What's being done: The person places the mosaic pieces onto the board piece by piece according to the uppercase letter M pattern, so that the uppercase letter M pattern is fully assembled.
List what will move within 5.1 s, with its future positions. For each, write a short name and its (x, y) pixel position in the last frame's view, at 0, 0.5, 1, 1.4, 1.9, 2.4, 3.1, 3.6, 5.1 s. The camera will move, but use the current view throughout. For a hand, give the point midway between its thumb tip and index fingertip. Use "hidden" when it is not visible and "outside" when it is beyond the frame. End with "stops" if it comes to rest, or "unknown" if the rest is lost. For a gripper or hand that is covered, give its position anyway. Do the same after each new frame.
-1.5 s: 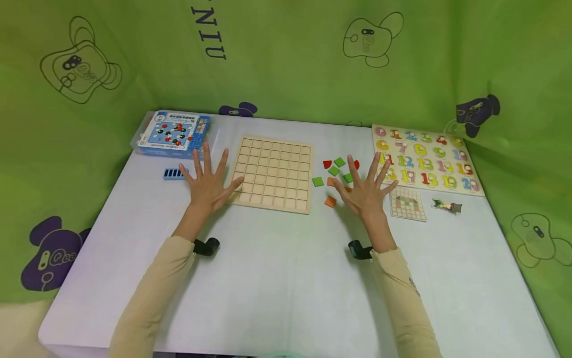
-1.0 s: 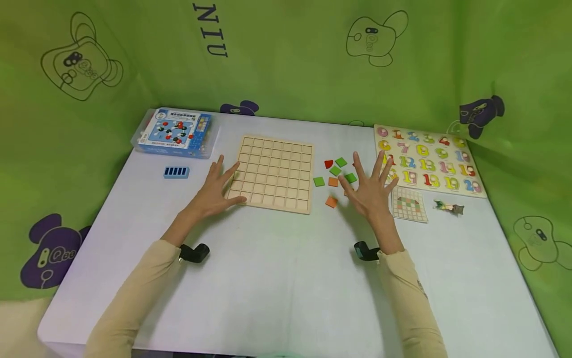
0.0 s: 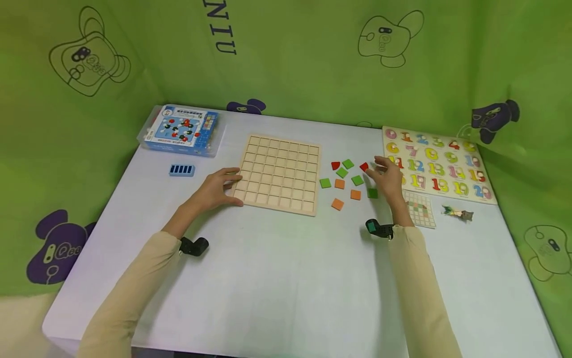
red quarter-circle tile: (364, 167) (364, 167) (363, 165) (365, 166) (365, 165) (360, 165) (346, 159) (328, 157) (266, 158)
right hand: (371, 163) (368, 165) (368, 163) (370, 163) (369, 164) (364, 163) (349, 157) (330, 155) (267, 155)

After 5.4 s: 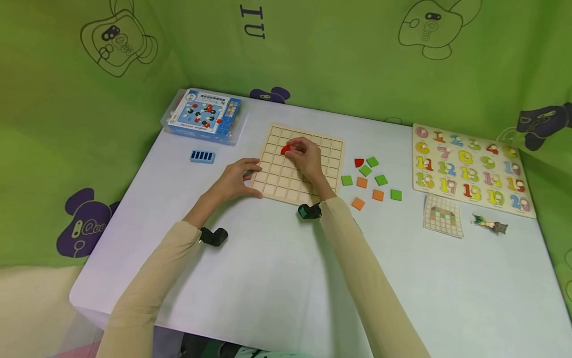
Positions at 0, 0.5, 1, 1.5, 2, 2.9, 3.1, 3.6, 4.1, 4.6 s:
right hand: (285, 147) (283, 147) (284, 148) (285, 148) (289, 147) (323, 153) (335, 157) (367, 172) (395, 184) (399, 193)

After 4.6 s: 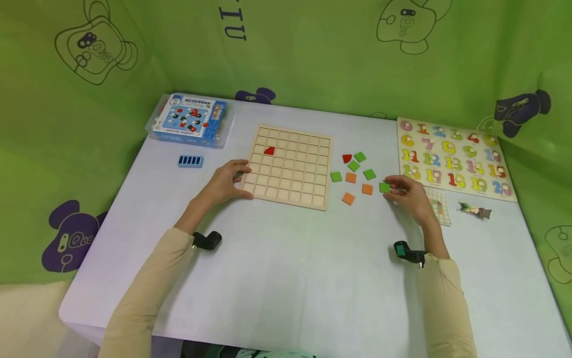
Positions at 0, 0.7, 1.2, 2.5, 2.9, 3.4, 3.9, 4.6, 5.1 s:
green square tile: (384, 187) (388, 182) (376, 176) (333, 163) (320, 158) (306, 155) (295, 153) (286, 152) (282, 152)
right hand: (387, 187) (391, 183) (382, 176) (337, 162) (323, 157) (309, 153) (297, 151) (287, 150) (285, 150)

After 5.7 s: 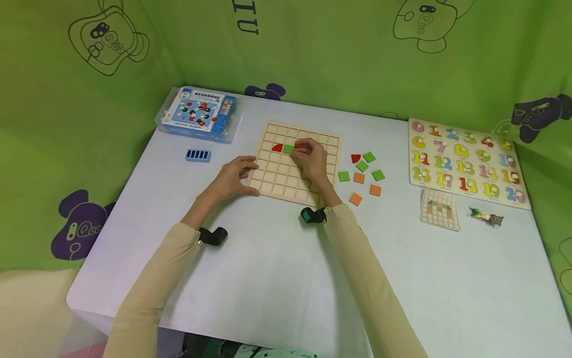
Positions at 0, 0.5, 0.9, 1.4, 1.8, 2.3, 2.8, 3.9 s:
orange square tile: (375, 190) (375, 190) (375, 190) (375, 190) (375, 190) (375, 190) (376, 188) (358, 172)
right hand: (293, 148) (302, 147) (327, 148) (362, 158) (383, 174) (383, 190) (383, 190) (363, 172)

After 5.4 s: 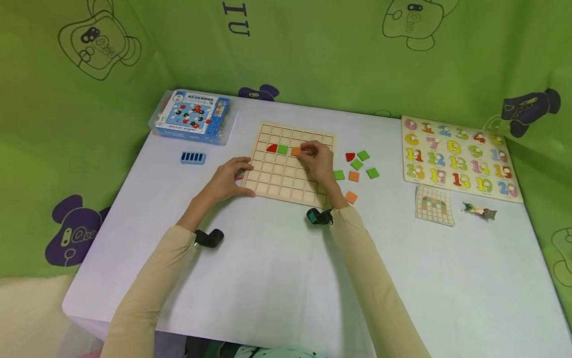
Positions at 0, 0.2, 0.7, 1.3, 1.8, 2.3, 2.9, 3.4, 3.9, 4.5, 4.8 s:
green square tile: (373, 173) (373, 173) (373, 173) (373, 173) (373, 173) (373, 171) (378, 170) (361, 166) (344, 162) (326, 158) (316, 156)
right hand: (299, 150) (298, 149) (297, 149) (327, 153) (374, 163) (379, 174) (384, 171) (367, 167) (349, 162) (331, 157) (320, 155)

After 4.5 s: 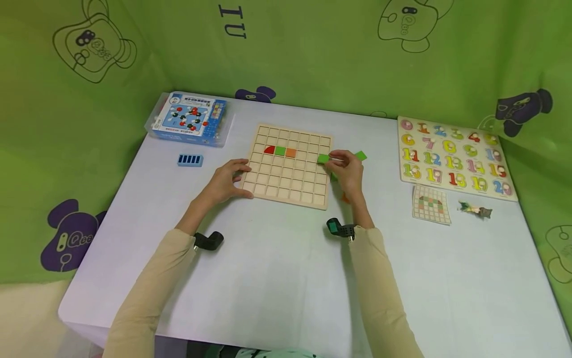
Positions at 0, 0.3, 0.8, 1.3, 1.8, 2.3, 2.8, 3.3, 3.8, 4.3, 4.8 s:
green square tile: (324, 159) (313, 157) (305, 156) stops
red quarter-circle tile: (347, 157) (347, 157) (347, 157) (347, 157) (347, 157) (347, 157) (347, 157) (342, 155) (340, 154) (335, 158) (338, 151)
right hand: (328, 158) (317, 156) (309, 154) (307, 153) (306, 152) (316, 149) (353, 153) (344, 153) (338, 152) (333, 159) (338, 152)

